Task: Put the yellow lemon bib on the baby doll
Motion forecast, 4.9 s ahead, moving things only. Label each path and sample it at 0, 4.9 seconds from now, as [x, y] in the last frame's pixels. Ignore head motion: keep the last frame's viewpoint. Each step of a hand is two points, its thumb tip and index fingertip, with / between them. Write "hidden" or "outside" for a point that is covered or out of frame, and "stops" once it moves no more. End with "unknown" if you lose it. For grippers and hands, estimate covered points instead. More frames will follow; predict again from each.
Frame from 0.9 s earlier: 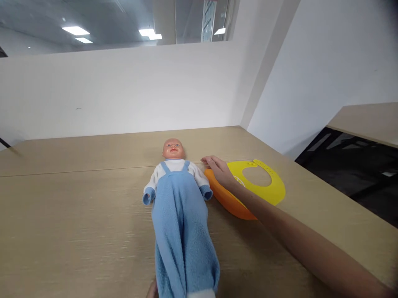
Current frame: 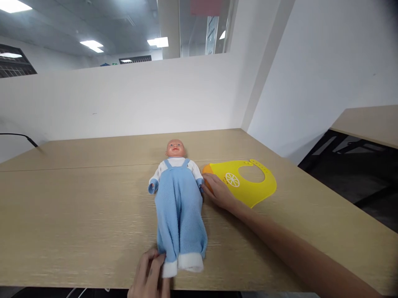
right hand: [203, 185]/[200, 180] [254, 180]/[253, 176]

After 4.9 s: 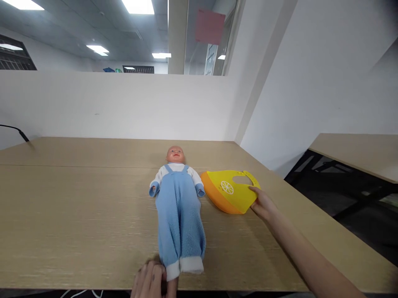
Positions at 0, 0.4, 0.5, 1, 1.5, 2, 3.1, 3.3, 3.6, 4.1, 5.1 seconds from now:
yellow lemon bib with orange pocket: [229, 190] [226, 180] [227, 175] [196, 155] [182, 155] [183, 161] [173, 163] [173, 165] [172, 165] [173, 167] [176, 173]
right hand: [247, 189]/[246, 184] [244, 166]/[240, 166] [242, 158]/[238, 157] [213, 126]/[200, 127] [191, 134]/[180, 134] [191, 141]/[182, 141] [187, 149]/[186, 149] [187, 151]/[186, 153] [186, 152]/[184, 155] [186, 152]/[184, 155] [189, 160]/[191, 159]

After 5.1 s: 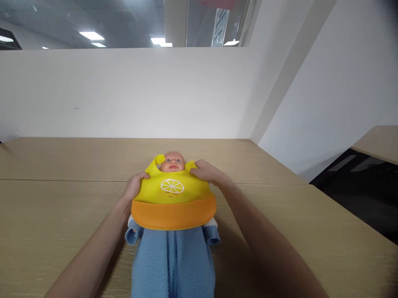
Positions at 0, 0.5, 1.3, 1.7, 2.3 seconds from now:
right hand: [191, 173]/[195, 173] [194, 177]/[195, 179] [190, 168]/[192, 171] [189, 164]/[186, 161] [190, 164]/[186, 170]

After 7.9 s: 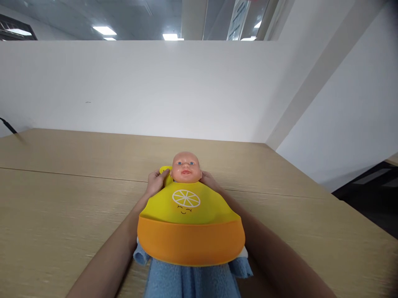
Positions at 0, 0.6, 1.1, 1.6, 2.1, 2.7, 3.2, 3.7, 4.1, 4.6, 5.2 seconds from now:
left hand: [171, 170]/[168, 176] [170, 172]/[165, 177] [170, 173]/[165, 178] [168, 177]/[167, 179] [168, 177]/[164, 181] [168, 178]/[162, 180] [167, 176]/[163, 181] [167, 178]/[163, 182] [167, 174]/[166, 179] [168, 175]/[168, 182] [170, 176]/[160, 185]

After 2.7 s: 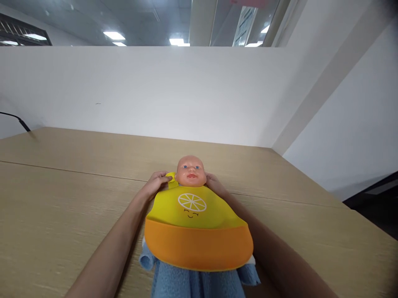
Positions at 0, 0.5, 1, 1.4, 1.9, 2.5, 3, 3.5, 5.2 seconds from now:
left hand: [175, 178]/[169, 181] [174, 177]/[170, 182] [174, 179]/[170, 182] [175, 174]/[173, 179] [176, 176]/[175, 183] [177, 177]/[168, 185] [176, 176]/[174, 184] [175, 181]/[169, 184] [169, 189]/[174, 183]
right hand: [196, 178]/[191, 178] [197, 178]/[190, 174] [197, 177]/[191, 174] [196, 178]/[190, 173] [196, 179]/[190, 175] [196, 178]/[191, 175] [196, 178]/[190, 174] [196, 179]/[191, 176] [208, 188]/[201, 190]

